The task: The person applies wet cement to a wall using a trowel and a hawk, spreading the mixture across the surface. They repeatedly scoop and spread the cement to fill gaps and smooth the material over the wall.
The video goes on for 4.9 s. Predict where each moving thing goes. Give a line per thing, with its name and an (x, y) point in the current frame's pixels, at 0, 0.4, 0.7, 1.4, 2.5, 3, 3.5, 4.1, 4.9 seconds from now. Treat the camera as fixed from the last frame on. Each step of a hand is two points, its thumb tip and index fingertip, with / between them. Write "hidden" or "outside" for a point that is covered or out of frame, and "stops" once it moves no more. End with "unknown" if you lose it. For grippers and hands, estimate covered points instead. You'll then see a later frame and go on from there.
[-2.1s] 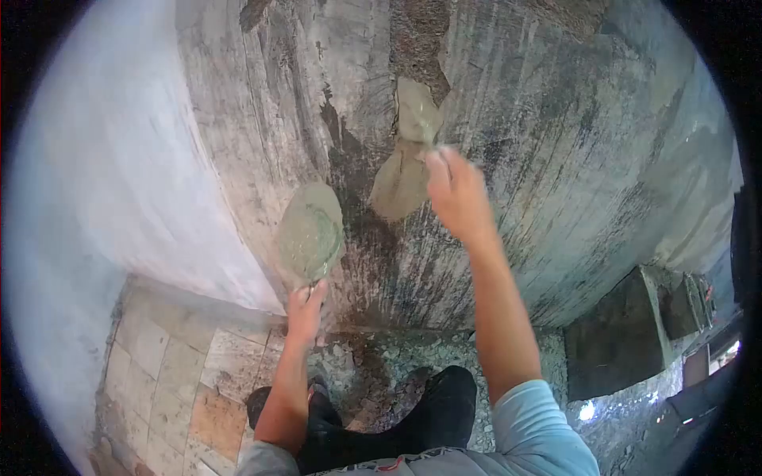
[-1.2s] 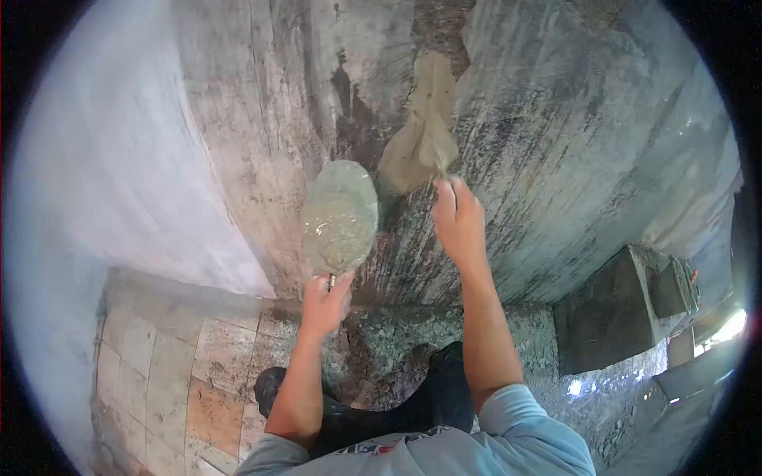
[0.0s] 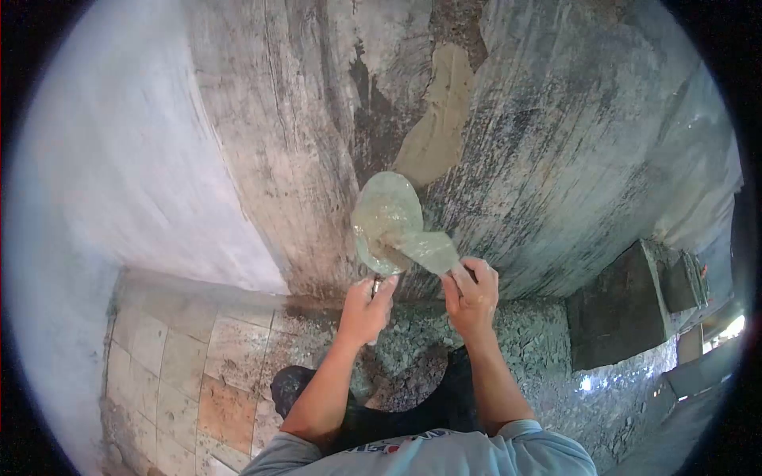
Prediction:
large oval-bladed trowel (hawk): (386, 224) (399, 218) (380, 215) (359, 224) (370, 223) (362, 229) (369, 219) (364, 220) (361, 222)
small pointed trowel: (430, 250) (456, 210) (481, 94) (455, 79) (451, 87) (460, 102) (442, 112) (459, 152) (488, 140)
left hand: (391, 279)/(394, 290) (399, 273)/(398, 289) (388, 266)/(383, 285) (370, 271)/(362, 293) (380, 270)/(368, 294) (373, 273)/(363, 297) (379, 266)/(371, 289) (375, 266)/(367, 289) (370, 266)/(362, 290)
right hand: (443, 275)/(452, 264) (472, 239)/(483, 228) (480, 145)/(471, 144) (482, 117)/(460, 127) (476, 125)/(455, 136) (482, 144)/(464, 154) (457, 148)/(442, 158) (474, 189)/(469, 195) (486, 178)/(481, 182)

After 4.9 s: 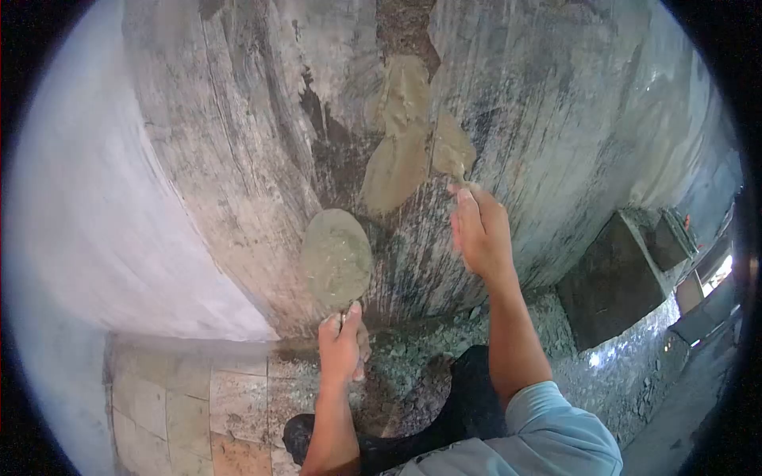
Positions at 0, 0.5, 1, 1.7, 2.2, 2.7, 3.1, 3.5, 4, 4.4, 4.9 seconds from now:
large oval-bladed trowel (hawk): (337, 259) (337, 261) (337, 259) (339, 264) (341, 260) (339, 259) (315, 254) (311, 255) (325, 256) (326, 255) (335, 255)
small pointed trowel: (454, 151) (468, 131) (446, 128) (411, 130) (410, 122) (430, 166) (420, 121) (457, 162) (417, 142) (411, 174) (398, 233)
left hand: (355, 303)/(352, 329) (356, 305)/(352, 330) (357, 304)/(354, 327) (358, 307)/(354, 335) (360, 304)/(357, 327) (360, 303)/(359, 327) (340, 297)/(342, 321) (337, 297)/(340, 323) (347, 299)/(347, 325) (348, 298)/(351, 323) (358, 304)/(359, 327)
right hand: (458, 190)/(454, 195) (478, 170)/(484, 180) (465, 164)/(454, 176) (445, 167)/(442, 176) (438, 158)/(439, 163) (456, 203)/(459, 198) (450, 157)/(454, 155) (478, 195)/(478, 196) (448, 170)/(453, 176) (429, 211)/(432, 206) (416, 262)/(417, 259)

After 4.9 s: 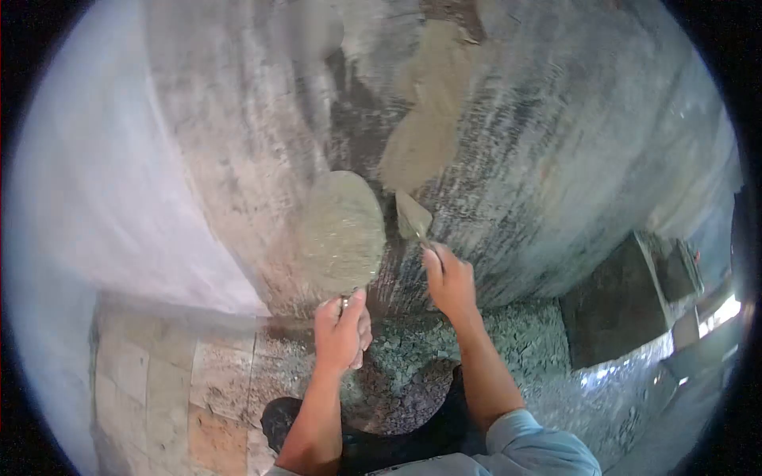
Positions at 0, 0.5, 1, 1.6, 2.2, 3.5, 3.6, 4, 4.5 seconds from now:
large oval-bladed trowel (hawk): (341, 233) (360, 243) (353, 248) (372, 250) (360, 239) (357, 236) stops
small pointed trowel: (413, 218) (437, 266) (424, 260) (480, 136) (487, 70) (531, 77) (530, 59) (504, 73) (493, 84)
left hand: (359, 291)/(357, 317) (371, 305)/(372, 320) (370, 310)/(369, 325) (383, 318)/(381, 331) (371, 300)/(368, 328) (369, 296)/(368, 319) (367, 295)/(366, 318) (366, 292)/(364, 318) (368, 289)/(366, 316)
right hand: (429, 253)/(430, 250) (456, 291)/(463, 277) (443, 286)/(452, 274) (475, 196)/(482, 181) (505, 111)/(495, 129) (550, 113)/(555, 143) (555, 102)/(559, 135) (528, 112)/(533, 144) (517, 121)/(528, 153)

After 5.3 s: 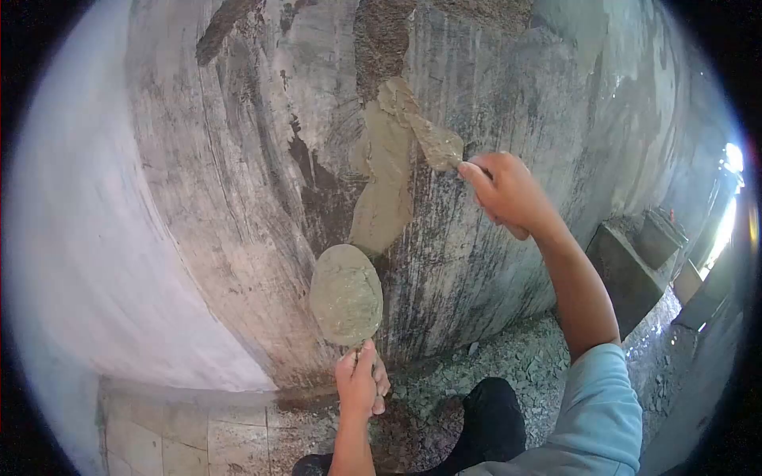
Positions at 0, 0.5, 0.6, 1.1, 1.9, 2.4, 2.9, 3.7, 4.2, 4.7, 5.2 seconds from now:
large oval-bladed trowel (hawk): (345, 296) (347, 295) (345, 294) (350, 295) (348, 293) (347, 296) (353, 298) (365, 311) (371, 329) (303, 357) (310, 359)
small pointed trowel: (438, 144) (446, 149) (439, 135) (437, 145) (408, 114) (393, 242) (407, 274) (402, 303) (403, 324) (416, 231) (388, 187)
left hand: (367, 341)/(372, 364) (367, 340)/(370, 363) (367, 340)/(370, 363) (369, 341)/(373, 362) (370, 338)/(374, 361) (369, 342)/(374, 364) (375, 347)/(380, 362) (375, 359)/(377, 379) (378, 380)/(376, 395) (332, 408)/(339, 432) (328, 399)/(333, 416)
right hand: (466, 167)/(483, 193) (474, 164)/(494, 193) (471, 154)/(491, 184) (470, 164)/(481, 189) (450, 129)/(441, 154) (428, 249)/(439, 249) (441, 299)/(439, 286) (441, 316)/(424, 328) (449, 327)/(441, 332) (444, 274)/(440, 265) (402, 223)/(412, 223)

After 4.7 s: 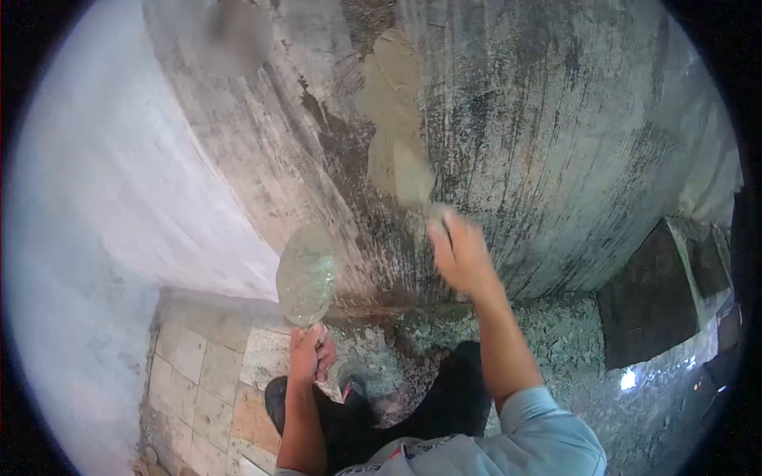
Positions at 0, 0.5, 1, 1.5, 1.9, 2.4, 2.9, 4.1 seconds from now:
large oval-bladed trowel (hawk): (306, 276) (324, 280) (314, 303) (264, 290) (273, 302) (324, 283) (344, 285) (372, 292)
small pointed trowel: (413, 178) (394, 134) (396, 198) (428, 265) (418, 271) (406, 86) (419, 191) (417, 142)
left hand: (319, 324)/(319, 346) (331, 318)/(332, 333) (318, 336)/(320, 350) (285, 334)/(295, 353) (296, 343)/(307, 361) (332, 321)/(333, 335) (351, 316)/(351, 329) (368, 324)/(362, 335)
right hand: (434, 225)/(436, 215) (402, 169)/(417, 170) (394, 234)/(410, 226) (436, 293)/(431, 300) (424, 304)/(422, 305) (419, 127)/(430, 135) (416, 225)/(433, 220) (420, 183)/(428, 194)

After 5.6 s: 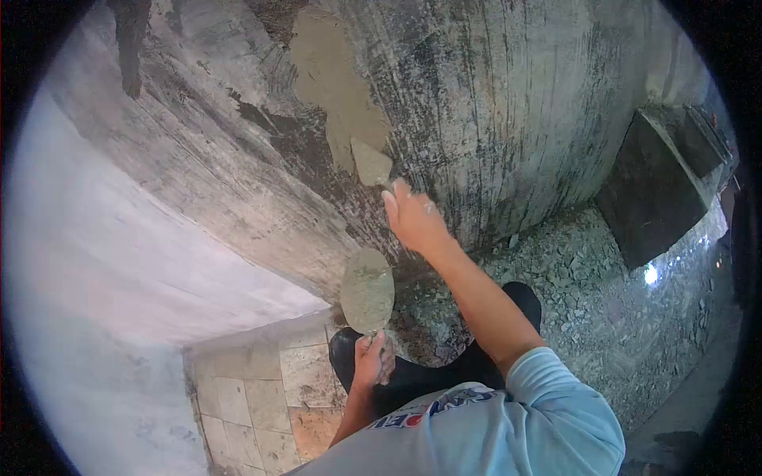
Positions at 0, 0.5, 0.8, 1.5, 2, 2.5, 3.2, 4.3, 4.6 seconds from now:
large oval-bladed trowel (hawk): (367, 292) (371, 290) (365, 284) (351, 273) (333, 270) (357, 270) (368, 278) (364, 277) (355, 278)
small pointed trowel: (371, 164) (374, 167) (405, 219) (412, 274) (404, 281) (389, 247) (321, 74) (287, 45) (275, 70)
left hand: (381, 331)/(384, 348) (386, 327)/(386, 345) (380, 326)/(380, 343) (374, 312)/(378, 322) (370, 298)/(375, 314) (390, 304)/(397, 316) (398, 317)/(401, 329) (393, 315)/(397, 330) (386, 313)/(390, 326)
right hand: (388, 197)/(402, 195) (389, 200)/(402, 192) (426, 242)/(431, 235) (441, 294)/(440, 282) (426, 302)/(427, 290) (415, 270)/(416, 257) (361, 111)/(359, 117) (327, 63)/(316, 87) (312, 89)/(303, 114)

